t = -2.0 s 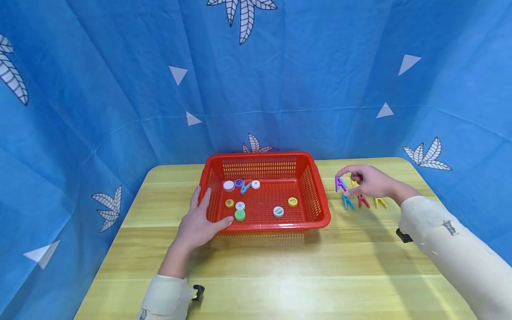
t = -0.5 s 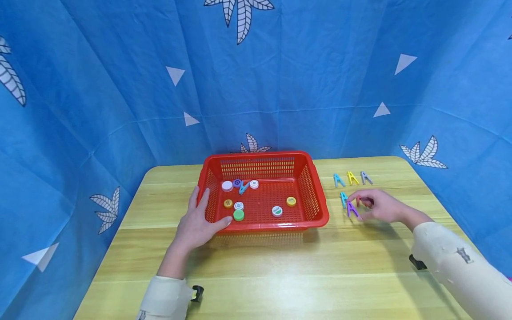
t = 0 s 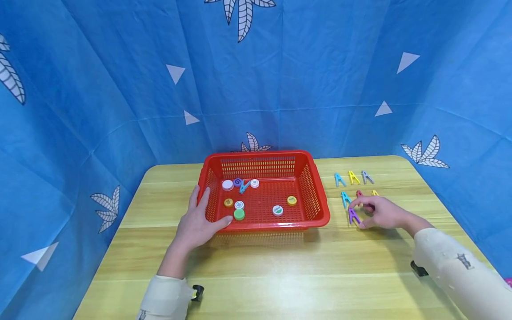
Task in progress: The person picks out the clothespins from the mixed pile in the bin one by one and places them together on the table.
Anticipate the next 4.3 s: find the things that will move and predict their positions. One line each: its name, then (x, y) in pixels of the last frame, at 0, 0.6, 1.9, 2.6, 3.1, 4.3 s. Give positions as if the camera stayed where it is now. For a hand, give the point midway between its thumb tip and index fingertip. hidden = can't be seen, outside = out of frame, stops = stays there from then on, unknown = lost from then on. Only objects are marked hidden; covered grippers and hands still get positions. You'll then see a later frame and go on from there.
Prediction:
right hand: (354, 217) (354, 221) (356, 219) (354, 201) (349, 190) (316, 171)

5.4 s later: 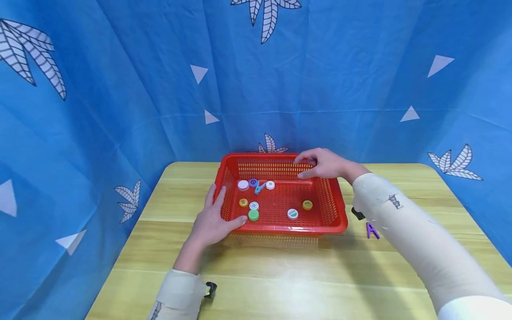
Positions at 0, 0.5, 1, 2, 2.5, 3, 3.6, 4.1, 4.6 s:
right hand: (298, 171) (285, 171) (275, 174) (265, 181) (265, 186) (268, 190) (267, 196) (269, 194) (264, 192)

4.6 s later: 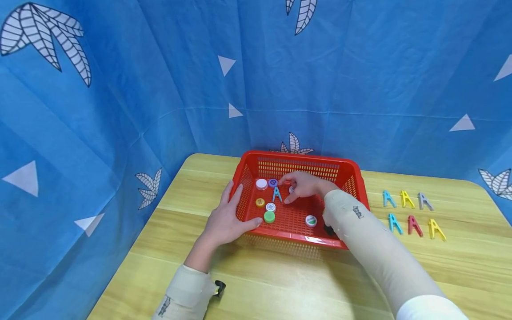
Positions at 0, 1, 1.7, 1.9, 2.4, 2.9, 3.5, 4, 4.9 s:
light blue clothespin: (277, 194) (277, 194) (278, 194) (279, 193) (280, 190) (292, 184) (299, 182) (310, 178) (337, 177)
right hand: (283, 194) (278, 195) (280, 194) (281, 194) (283, 191) (294, 184) (300, 182) (310, 178) (339, 179)

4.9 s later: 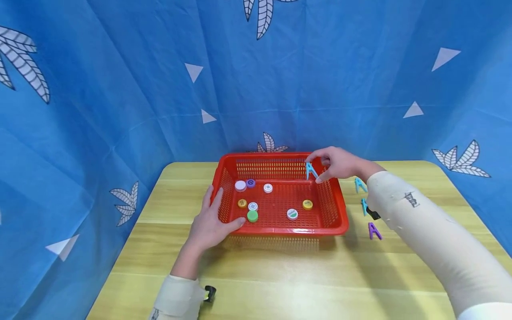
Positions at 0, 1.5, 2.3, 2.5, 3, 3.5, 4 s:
light blue clothespin: (310, 171) (349, 180) (374, 195) (378, 198) (387, 211) (392, 221) (393, 226)
right hand: (312, 172) (350, 181) (374, 196) (378, 200) (388, 213) (392, 223) (393, 227)

